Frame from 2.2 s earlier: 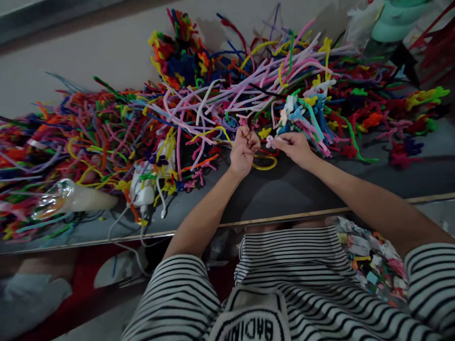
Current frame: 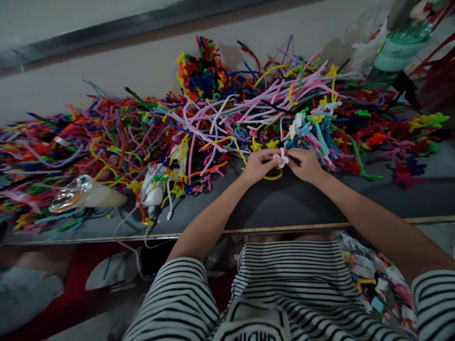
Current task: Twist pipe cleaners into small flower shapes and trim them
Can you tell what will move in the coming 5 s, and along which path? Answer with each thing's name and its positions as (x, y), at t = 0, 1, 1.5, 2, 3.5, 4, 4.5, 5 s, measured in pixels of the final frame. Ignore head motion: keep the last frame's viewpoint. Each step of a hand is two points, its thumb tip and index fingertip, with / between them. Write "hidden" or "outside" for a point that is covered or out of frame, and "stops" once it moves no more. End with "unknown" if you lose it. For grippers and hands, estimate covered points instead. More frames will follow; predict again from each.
light pink pipe cleaner flower: (282, 159) (277, 156) (278, 153) (275, 152) (281, 162) (282, 163) (281, 158) (282, 158)
left hand: (284, 162)/(284, 154) (279, 155)/(278, 151) (279, 153)/(280, 149) (279, 149)/(275, 150) (272, 163)/(277, 161) (273, 163)/(279, 163) (276, 157)/(275, 163) (277, 160)/(278, 156)
right hand: (283, 157)/(278, 157) (283, 160)/(275, 159) (285, 155)/(277, 156) (275, 158)/(276, 161) (278, 164)/(280, 167) (277, 166)/(279, 167) (282, 161)/(284, 164) (280, 158)/(285, 162)

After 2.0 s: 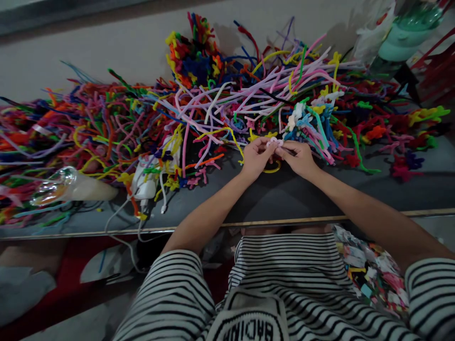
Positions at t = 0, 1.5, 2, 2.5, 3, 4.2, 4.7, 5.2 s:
light pink pipe cleaner flower: (274, 144) (280, 155) (281, 157) (281, 151) stops
left hand: (278, 142)/(274, 143) (271, 156)/(276, 154) (271, 156)/(278, 157) (275, 150)/(274, 156) (276, 152)/(277, 149) (279, 147)/(277, 150) (280, 147)/(275, 157) (276, 141)/(274, 149)
right hand: (275, 150)/(275, 154) (277, 157)/(279, 160) (276, 159)/(277, 160) (281, 154)/(283, 157) (280, 151)/(285, 155) (278, 148)/(282, 154) stops

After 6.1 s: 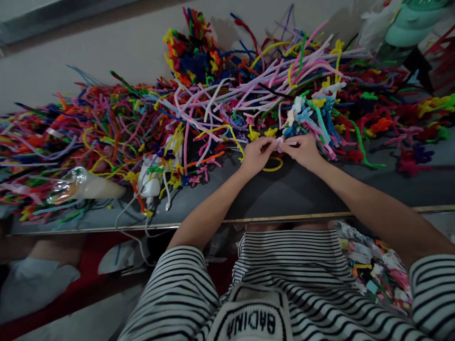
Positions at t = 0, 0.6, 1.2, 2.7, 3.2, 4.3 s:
right hand: (274, 144)/(279, 151) (284, 133)/(285, 145) (281, 132)/(286, 149) (283, 144)/(281, 144) (278, 147)/(281, 151) (277, 149)/(279, 148)

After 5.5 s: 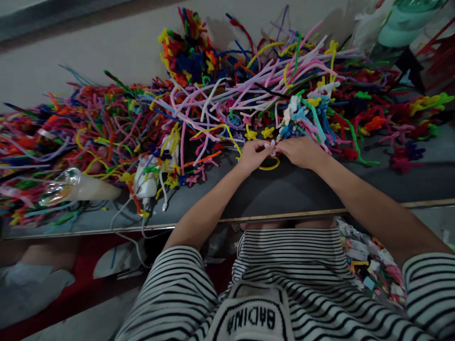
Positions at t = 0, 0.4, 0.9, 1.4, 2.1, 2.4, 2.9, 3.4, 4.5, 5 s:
left hand: (276, 146)/(274, 152) (276, 147)/(272, 153) (269, 137)/(270, 138) (271, 138)/(270, 142) (274, 143)/(273, 146) (274, 143)/(273, 147) (273, 141)/(273, 145) (272, 148)/(271, 137) (272, 148)/(270, 148) (272, 148)/(273, 149)
right hand: (280, 149)/(277, 150) (279, 150)/(275, 151) (275, 144)/(276, 148) (275, 147)/(274, 147) (274, 148)/(278, 150) (279, 146)/(276, 150) (277, 145)/(280, 148) (275, 147)/(271, 133) (273, 142)/(279, 153) (271, 149)/(280, 156)

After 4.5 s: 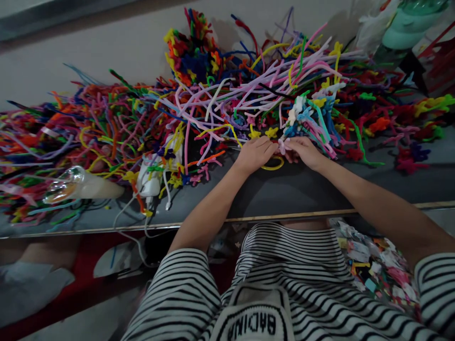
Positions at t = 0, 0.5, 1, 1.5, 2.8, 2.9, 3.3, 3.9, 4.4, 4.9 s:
left hand: (277, 148)/(275, 148) (276, 148)/(277, 149) (278, 149)/(273, 153) (278, 149)/(273, 153) (280, 142)/(277, 149) (280, 142)/(278, 149) (279, 149)/(276, 157) (281, 146)/(280, 155) (285, 151)/(277, 157) (279, 143)/(279, 148)
right hand: (278, 143)/(284, 154) (277, 149)/(285, 156) (276, 148)/(284, 156) (277, 148)/(284, 156) (281, 144)/(286, 152) (280, 144)/(286, 153) (278, 149)/(284, 156) (282, 145)/(283, 154) (277, 154)/(284, 158) (278, 145)/(282, 152)

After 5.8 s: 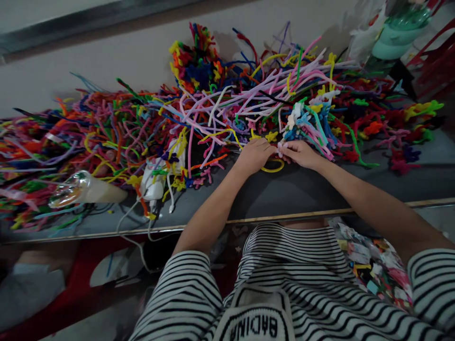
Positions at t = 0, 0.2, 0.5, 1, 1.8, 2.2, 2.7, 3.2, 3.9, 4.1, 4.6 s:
light pink pipe cleaner flower: (280, 150) (280, 150) (281, 146) (281, 149) (282, 151) (281, 142) (282, 141) (282, 144) (285, 142) (286, 140) (284, 144)
left hand: (273, 150)/(274, 153) (273, 151)/(274, 154) (276, 147)/(276, 150) (279, 150)/(277, 152) (283, 152)/(279, 153) (279, 148)/(278, 151) (280, 145)/(279, 148) (279, 145)/(280, 144) (289, 158)/(285, 146) (291, 159)/(287, 145) (282, 146)/(281, 144)
right hand: (277, 149)/(281, 157) (277, 150)/(281, 158) (279, 146)/(283, 154) (279, 149)/(281, 157) (279, 151)/(285, 159) (279, 145)/(280, 145) (279, 144)/(281, 140) (278, 146)/(282, 143) (281, 142)/(284, 143) (283, 138)/(285, 140) (279, 143)/(282, 148)

